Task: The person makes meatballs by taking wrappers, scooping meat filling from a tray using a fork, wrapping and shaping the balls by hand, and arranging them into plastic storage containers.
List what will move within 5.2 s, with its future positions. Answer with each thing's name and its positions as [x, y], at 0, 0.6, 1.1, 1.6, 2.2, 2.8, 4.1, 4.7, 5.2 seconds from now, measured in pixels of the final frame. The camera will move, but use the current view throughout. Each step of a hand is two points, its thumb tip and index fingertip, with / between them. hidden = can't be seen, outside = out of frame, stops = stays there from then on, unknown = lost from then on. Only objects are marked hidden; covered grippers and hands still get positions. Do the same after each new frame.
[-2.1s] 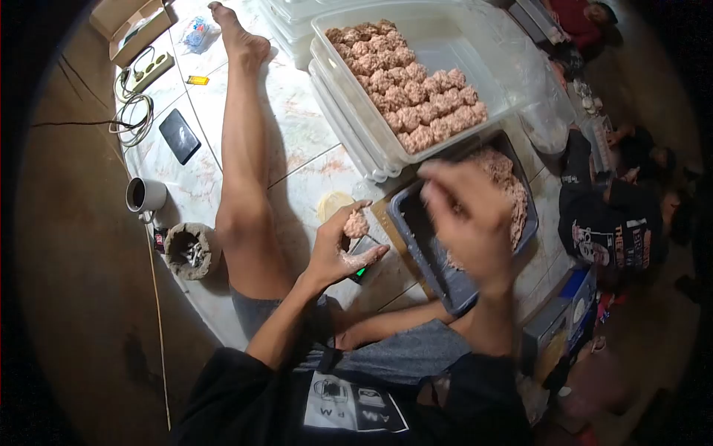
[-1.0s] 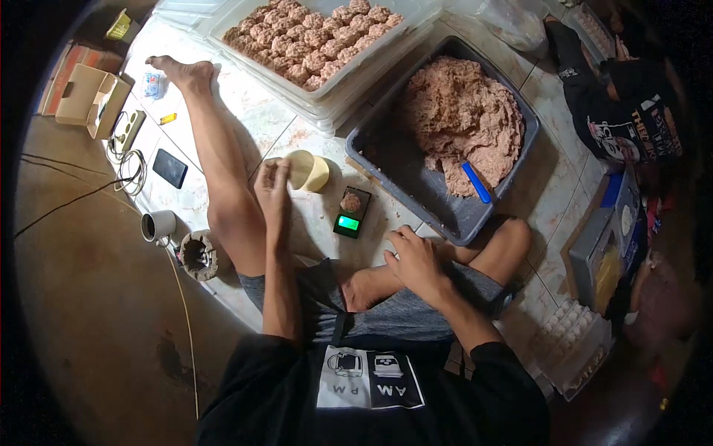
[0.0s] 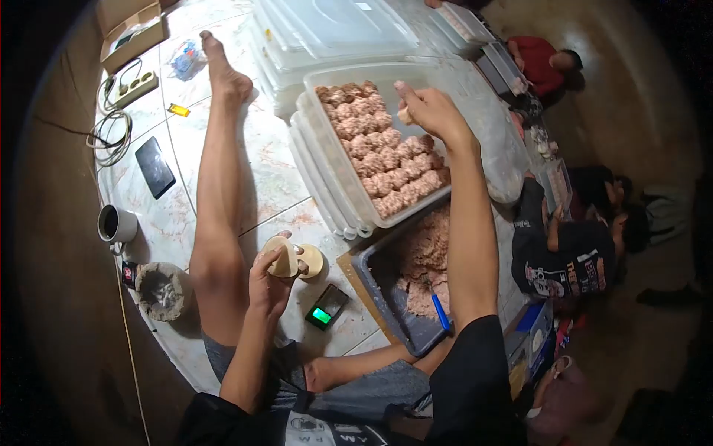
blue-handled fork: [437, 304] [437, 304] [439, 300] [452, 301] [421, 294] [419, 310] [446, 294] [347, 307] [350, 314]
round wrapper / meat dumpling: [282, 258] [281, 262] [300, 267] [297, 268] [305, 270] [328, 275] [327, 287] [323, 287] [333, 296]
left hand: [276, 248]/[286, 235] [276, 248]/[283, 232] [298, 250]/[305, 239] [297, 251]/[305, 239] [300, 254]/[310, 242] [321, 265]/[332, 251] [315, 267]/[334, 264] [299, 261]/[334, 265] [317, 263]/[342, 282]
right hand: [393, 88]/[406, 114] [471, 147]/[488, 129] [436, 315]/[436, 310] [441, 318]/[445, 310] [424, 301]/[423, 297] [421, 318]/[416, 316] [449, 308]/[447, 303] [357, 323]/[355, 316] [364, 323]/[360, 314]

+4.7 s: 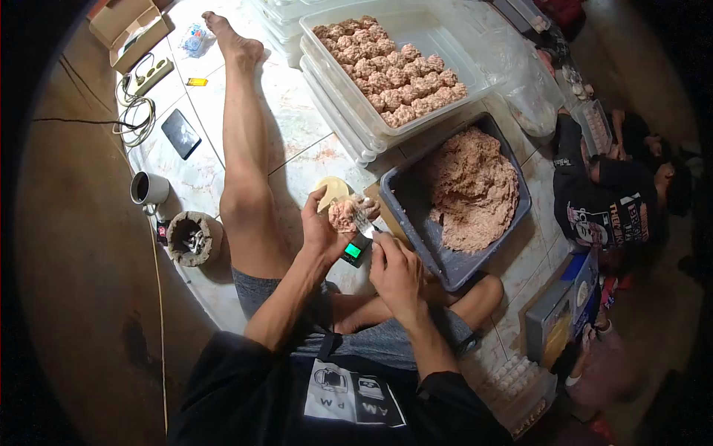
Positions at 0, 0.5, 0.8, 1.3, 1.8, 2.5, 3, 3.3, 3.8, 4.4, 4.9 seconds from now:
blue-handled fork: [368, 229] [370, 235] [378, 236] [395, 244] [402, 216] [394, 258] [398, 243] [414, 239] [406, 249] [399, 262] [481, 210]
round wrapper / meat dumpling: [345, 213] [358, 225] [355, 226] [363, 234] [366, 232] [366, 227] [367, 226] [371, 222] [366, 224] [379, 234] [363, 223]
left hand: [318, 188]/[355, 190] [339, 191]/[367, 211] [336, 183]/[372, 213] [336, 182]/[379, 223] [382, 243]/[375, 221] [391, 245]/[374, 233] [391, 247]/[379, 227] [385, 242]/[380, 222] [393, 247]/[379, 232] [384, 242]/[373, 237] [389, 238]/[372, 225]
right hand: [379, 247]/[377, 239] [386, 245]/[382, 236] [389, 243]/[385, 235] [404, 249]/[403, 239] [393, 233]/[393, 234] [394, 261]/[392, 254] [401, 259]/[399, 256] [417, 258]/[416, 253] [412, 264]/[407, 263] [401, 261]/[402, 261] [482, 210]/[484, 210]

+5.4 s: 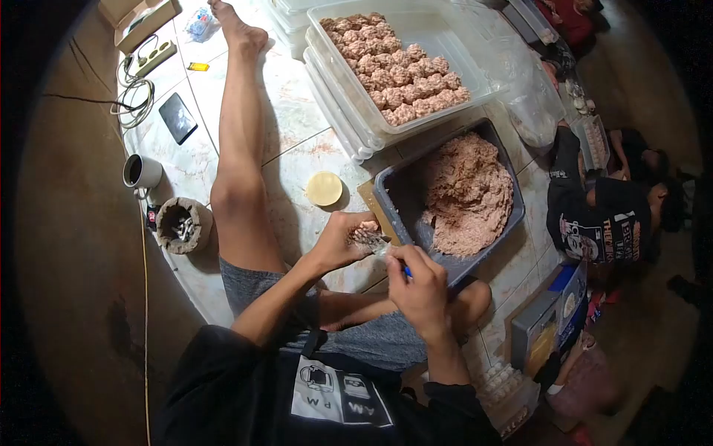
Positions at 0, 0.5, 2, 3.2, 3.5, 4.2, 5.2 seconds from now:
blue-handled fork: [387, 251] [380, 257] [458, 247] [445, 229] [410, 210] [437, 217] [388, 231]
round wrapper / meat dumpling: [364, 232] [373, 230] [314, 204] [314, 204] [360, 228] stops
round wrapper / meat dumpling: hidden hidden hidden hidden hidden [328, 181] [344, 205]
left hand: [377, 243]/[372, 235] [382, 227]/[374, 221] [353, 203]/[335, 201] [349, 205]/[335, 203] [358, 235]/[365, 222] [327, 196]/[331, 185] [316, 181]/[349, 185]
right hand: [392, 257]/[394, 252] [386, 263]/[389, 261] [461, 252]/[463, 248] [452, 233]/[452, 235] [415, 212]/[417, 213] [437, 217]/[439, 209] [387, 237]/[387, 230]

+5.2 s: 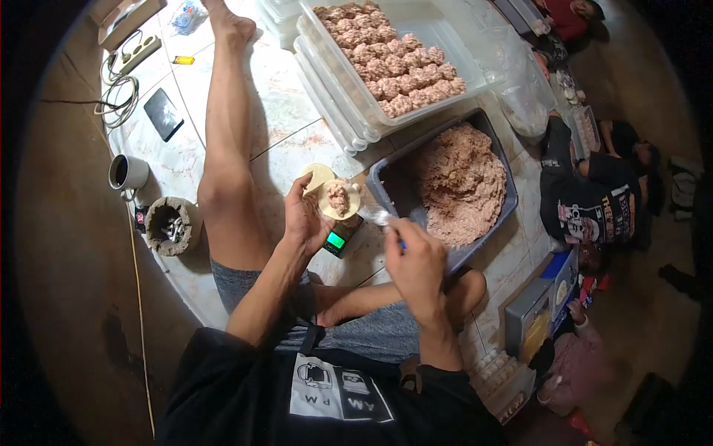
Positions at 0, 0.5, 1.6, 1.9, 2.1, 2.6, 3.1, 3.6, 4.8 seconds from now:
blue-handled fork: [387, 224] [455, 213] [383, 218] [375, 227] [375, 227] [392, 207] [396, 250] [407, 199] [390, 235]
round wrapper / meat dumpling: [339, 198] [335, 200] [326, 194] [343, 202] [335, 203] [351, 214] [357, 227] [363, 223] [357, 211]
left hand: [310, 174]/[344, 177] [319, 181]/[342, 182] [298, 171]/[336, 172] [309, 175]/[346, 180] [305, 176]/[346, 178] [328, 182]/[366, 178] [310, 177]/[320, 166] [373, 235]/[367, 214] [375, 240]/[367, 195]
right hand: [385, 231]/[385, 223] [458, 217]/[458, 221] [385, 229]/[389, 227] [377, 232]/[382, 232] [378, 228]/[387, 232] [379, 221]/[390, 212] [368, 237]/[376, 240] [389, 214]/[386, 221] [396, 248]/[394, 248]

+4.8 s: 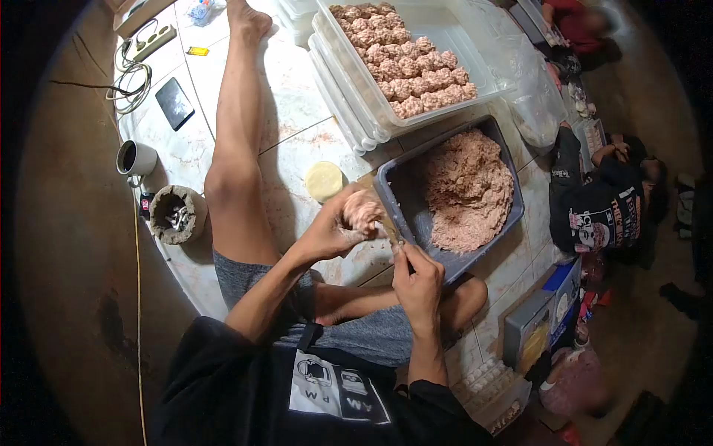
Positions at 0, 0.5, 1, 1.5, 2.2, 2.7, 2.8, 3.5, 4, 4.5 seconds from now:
blue-handled fork: [394, 236] [405, 237] [408, 242] [414, 255] [470, 233] [391, 248] [394, 244] [386, 250] [464, 243] [390, 263]
round wrapper / meat dumpling: [362, 211] [367, 212] [368, 224] [368, 222] [356, 214] [370, 229] [366, 228] [373, 230] [358, 204] [370, 230]
left hand: [379, 241]/[374, 195] [383, 237]/[369, 214] [383, 244]/[372, 224] [384, 237]/[377, 221] [383, 233]/[371, 217] [388, 243]/[381, 232] [378, 244]/[375, 231] [376, 236]/[368, 225] [383, 213]/[364, 208] [393, 248]/[378, 246]
right hand: [399, 250]/[398, 250] [406, 249]/[403, 259] [406, 255]/[405, 260] [415, 256]/[418, 269] [475, 241]/[479, 239] [395, 251]/[396, 243] [406, 252]/[407, 245] [398, 254]/[400, 249] [471, 247]/[474, 245] [415, 268]/[416, 259]

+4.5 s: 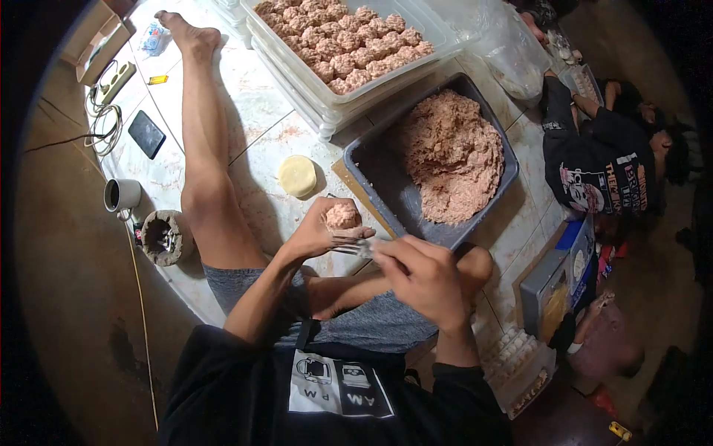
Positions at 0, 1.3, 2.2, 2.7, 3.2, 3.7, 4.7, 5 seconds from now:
blue-handled fork: [365, 249] [431, 221] [417, 216] stops
round wrapper / meat dumpling: hidden [330, 208] [367, 58] outside hidden hidden hidden hidden
round wrapper / meat dumpling: [342, 216] [302, 184] [288, 200] [304, 208] [312, 190] [337, 209] [335, 201] [337, 101]
left hand: [369, 232]/[354, 232] [330, 187]/[315, 181] [318, 192]/[293, 204] [330, 202]/[316, 207] [337, 203]/[325, 180] [305, 179]/[292, 163] [297, 181]/[296, 164] [270, 157]/[271, 155]
right hand: [387, 250]/[388, 240] [430, 218]/[431, 215] [327, 215]/[329, 204] outside [366, 71]/[362, 50] [330, 219]/[329, 202] [329, 221]/[323, 207] [321, 106]/[331, 86]

